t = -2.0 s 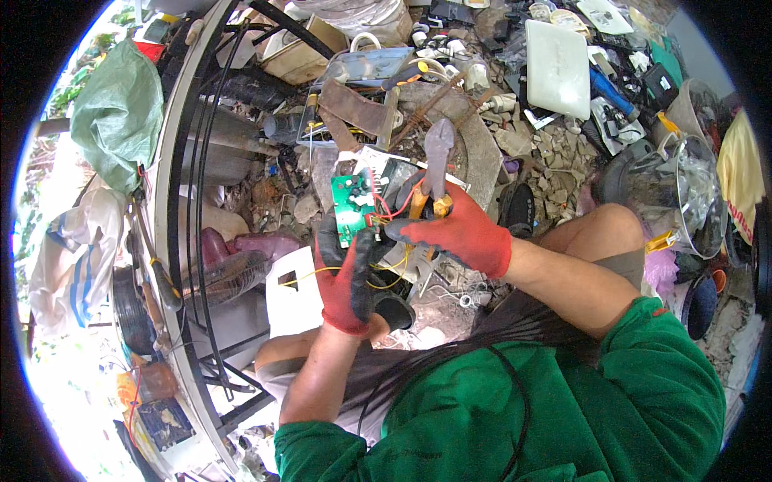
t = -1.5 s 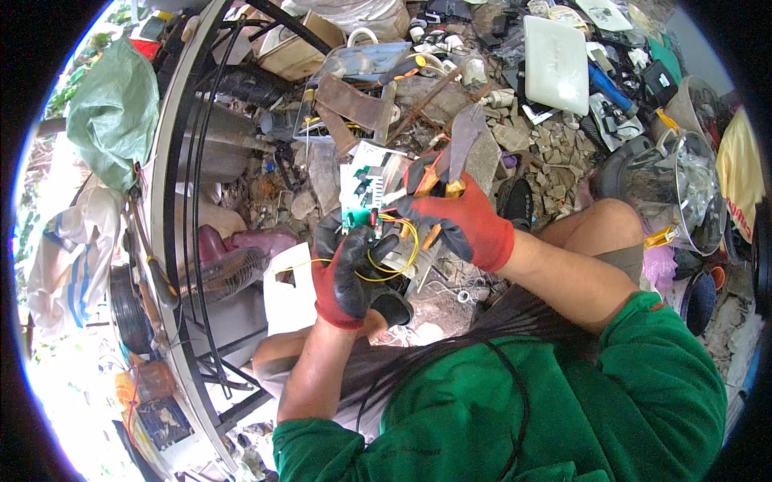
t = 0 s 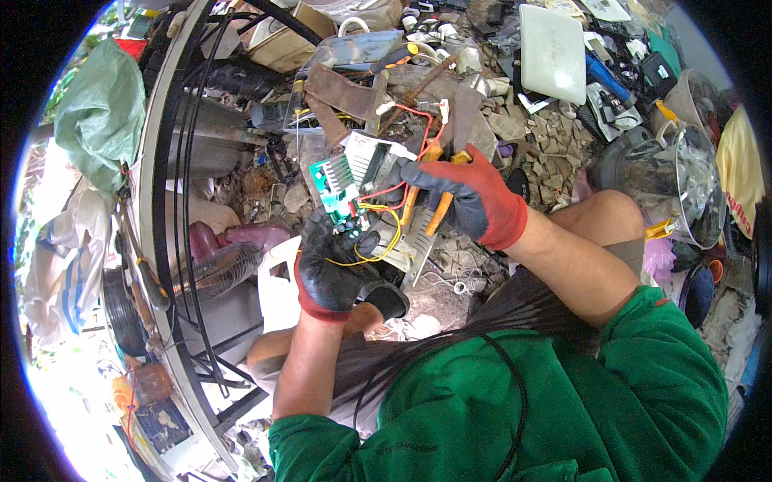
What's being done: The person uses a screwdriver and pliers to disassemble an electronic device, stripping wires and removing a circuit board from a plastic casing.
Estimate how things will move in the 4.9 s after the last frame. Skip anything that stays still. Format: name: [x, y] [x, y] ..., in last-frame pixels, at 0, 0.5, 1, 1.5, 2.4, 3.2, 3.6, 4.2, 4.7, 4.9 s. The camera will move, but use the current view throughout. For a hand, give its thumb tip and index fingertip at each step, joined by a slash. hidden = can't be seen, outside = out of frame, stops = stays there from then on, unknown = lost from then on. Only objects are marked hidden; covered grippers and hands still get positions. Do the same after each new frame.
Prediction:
green circuit board with yellow wires: [338, 195] [293, 195] [306, 199] [305, 206] [292, 206] [329, 205] [334, 211] [260, 214] [249, 219] [251, 217]
orange-handled pliers: [442, 163] [478, 129] [474, 134] [461, 141] [500, 106] [405, 226] [408, 226] [521, 95] [525, 98] [525, 100]
red wire with white connectors: [416, 151] [426, 134] [430, 140] [419, 157] [392, 165] [388, 194] [388, 193] [461, 105] [466, 91] [467, 92]
left hand: [316, 230]/[333, 208] [284, 224]/[298, 203] [291, 220]/[314, 199] [292, 226]/[313, 209] [285, 235]/[299, 208] [323, 225]/[340, 203] [321, 229]/[344, 208] [253, 229]/[270, 208] [243, 229]/[257, 214] [244, 228]/[257, 214]
right hand: [424, 162]/[404, 156] [458, 116]/[433, 119] [456, 120]/[434, 124] [440, 132]/[422, 137] [469, 108]/[468, 97] [412, 239]/[385, 203] [405, 232]/[394, 194] [528, 78]/[499, 63] [533, 67]/[508, 61] [534, 67]/[508, 64]

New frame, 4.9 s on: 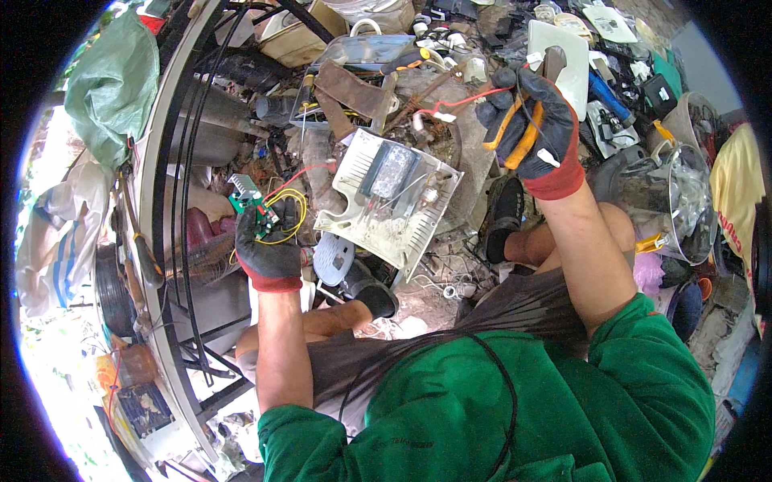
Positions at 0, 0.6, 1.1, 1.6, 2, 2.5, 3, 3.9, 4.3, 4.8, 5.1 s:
green circuit board with yellow wires: [252, 204] [242, 196] [242, 196] [278, 190] [284, 189] [287, 188] [301, 188] [312, 104] [261, 140] [324, 152] [388, 161]
orange-handled pliers: [528, 110] [531, 114] [529, 124] [542, 127] [542, 128] [538, 123] [531, 125] [92, 130] [155, 54] [466, 127] [455, 146]
red wire with white connectors: [473, 99] [483, 107] [479, 122] [493, 93] [490, 91] [475, 100] [478, 114] [130, 174] stops
left hand: [244, 214]/[258, 201] [226, 212]/[240, 192] [220, 216]/[239, 192] [252, 206]/[271, 186] [259, 207]/[277, 184] [263, 208]/[274, 185] [274, 203]/[293, 181] [296, 105]/[307, 95] [246, 145]/[264, 127] [288, 170]/[306, 144] [358, 167]/[377, 150]
right hand: [539, 79]/[515, 75] [534, 83]/[515, 76] [543, 89]/[532, 91] [560, 87]/[544, 73] [559, 84]/[547, 75] [552, 84]/[542, 83] [545, 87]/[520, 84] [62, 147]/[71, 143] [135, 82]/[143, 58] [445, 153]/[433, 107] [441, 156]/[417, 121]

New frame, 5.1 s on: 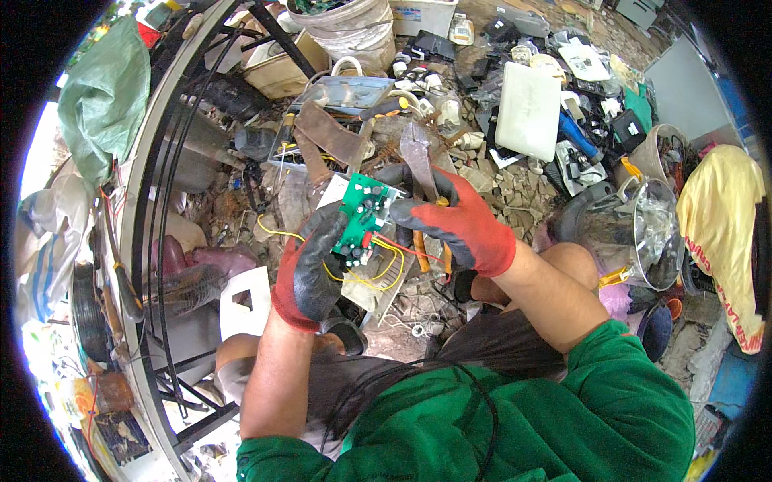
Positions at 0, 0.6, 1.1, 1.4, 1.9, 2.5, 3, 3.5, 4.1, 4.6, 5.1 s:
green circuit board with yellow wires: [363, 216] [366, 188] [462, 68] outside hidden hidden hidden hidden hidden hidden hidden
orange-handled pliers: [427, 202] [432, 191] [499, 126] outside [463, 113] [451, 149] [426, 173] [426, 178] [390, 218] [442, 167] [439, 183]
left hand: [335, 221]/[353, 203] [330, 249]/[334, 227] [305, 236]/[309, 209] [312, 237]/[321, 218] [314, 262]/[319, 245] [225, 266]/[214, 243] [351, 268]/[341, 257] [345, 258]/[353, 262] [312, 246]/[292, 217] [304, 269]/[292, 245] [308, 278]/[295, 252]
right hand: [414, 214]/[392, 176] [427, 191]/[400, 158] [510, 88]/[493, 81] outside [466, 78]/[450, 75] [458, 131]/[432, 128] [422, 171]/[406, 143] [418, 173]/[404, 146] [408, 234]/[374, 181] [449, 182]/[442, 140] [421, 159]/[433, 113]

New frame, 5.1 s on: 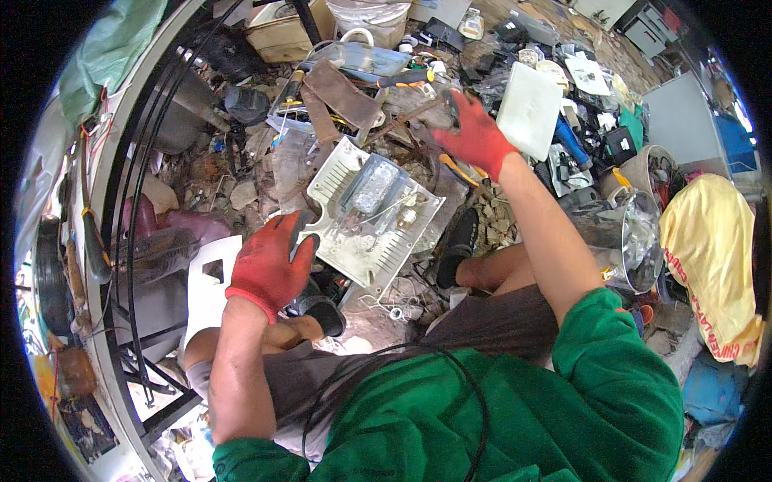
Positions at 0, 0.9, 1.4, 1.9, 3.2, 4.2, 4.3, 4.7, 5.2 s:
black and yellow screwdriver: [410, 77] [423, 154] [400, 216] [392, 217] [396, 223] [375, 214] [379, 212] [365, 224] [367, 227]
left hand: [309, 242]/[296, 211] [339, 208]/[336, 169] [370, 228]/[369, 200] [367, 228]/[368, 205] [372, 227]/[371, 205] [370, 236]/[369, 200] [373, 235]/[368, 197] [377, 235]/[370, 203] [380, 236]/[375, 203]
right hand: [437, 135]/[454, 93] [450, 159]/[420, 102] [408, 229]/[381, 192] [400, 228]/[374, 193] [411, 233]/[376, 198] [382, 238]/[345, 200] [384, 240]/[348, 199] [381, 241]/[346, 211] [381, 240]/[345, 216]

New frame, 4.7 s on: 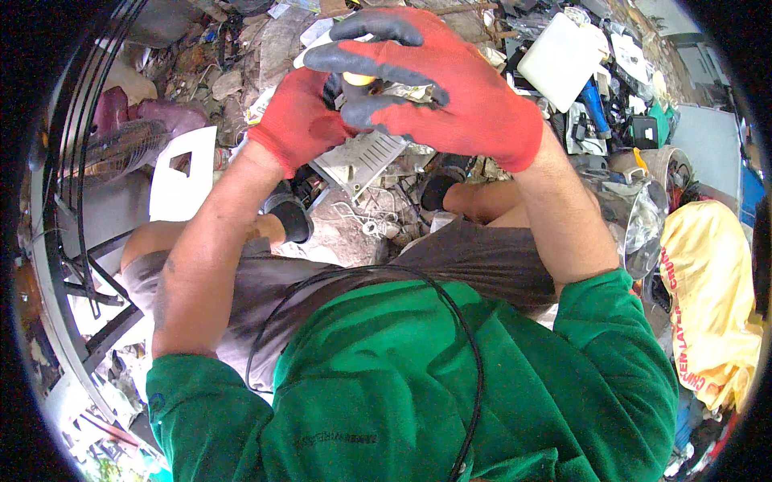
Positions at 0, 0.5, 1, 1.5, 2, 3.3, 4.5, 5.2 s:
black and yellow screwdriver: [358, 84] [358, 88] [350, 92] [350, 86] [353, 85] [366, 67] [455, 38] [446, 42]
left hand: [369, 118]/[368, 80] [374, 116]/[376, 76] [359, 121]/[367, 80] [361, 109]/[362, 66] [366, 120]/[363, 74] [380, 114]/[366, 63] [389, 72]/[407, 45] [399, 80]/[404, 48]
right hand: [378, 100]/[338, 47] [377, 106]/[335, 66] [385, 96]/[343, 62] [382, 100]/[344, 64] [376, 107]/[336, 60] [381, 91]/[351, 30] [460, 60]/[447, 6] [446, 62]/[437, 8]

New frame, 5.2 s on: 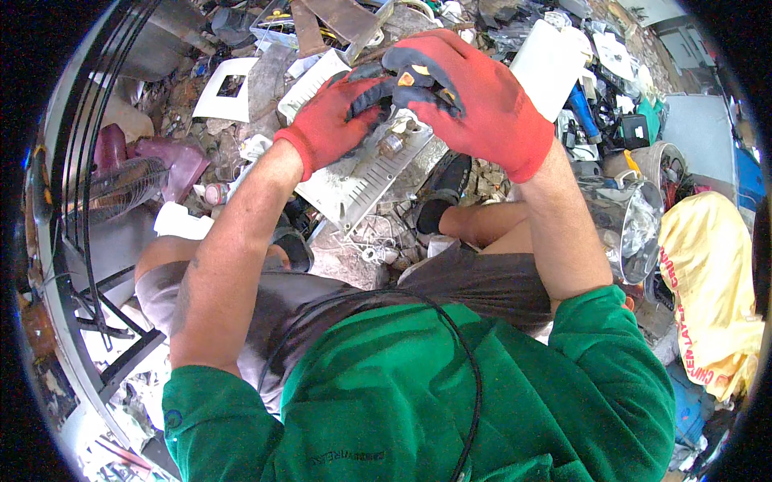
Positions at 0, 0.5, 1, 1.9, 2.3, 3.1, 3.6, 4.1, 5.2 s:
black and yellow screwdriver: [414, 81] [390, 83] [379, 83] [413, 76] [402, 76] [402, 69] [382, 77] [413, 68] [429, 56]
left hand: [378, 117]/[381, 82] [389, 116]/[380, 93] [392, 111]/[382, 84] [409, 115]/[401, 72] [407, 110]/[398, 69] [401, 113]/[394, 69] [402, 114]/[391, 70] [377, 112]/[386, 74] [362, 161]/[325, 88]
right hand: [416, 101]/[401, 47] [402, 95]/[407, 48] [387, 105]/[373, 50] [421, 90]/[393, 35] [413, 81]/[394, 36] [405, 85]/[389, 34] [396, 96]/[376, 37] [408, 88]/[398, 24] [425, 75]/[408, 19]

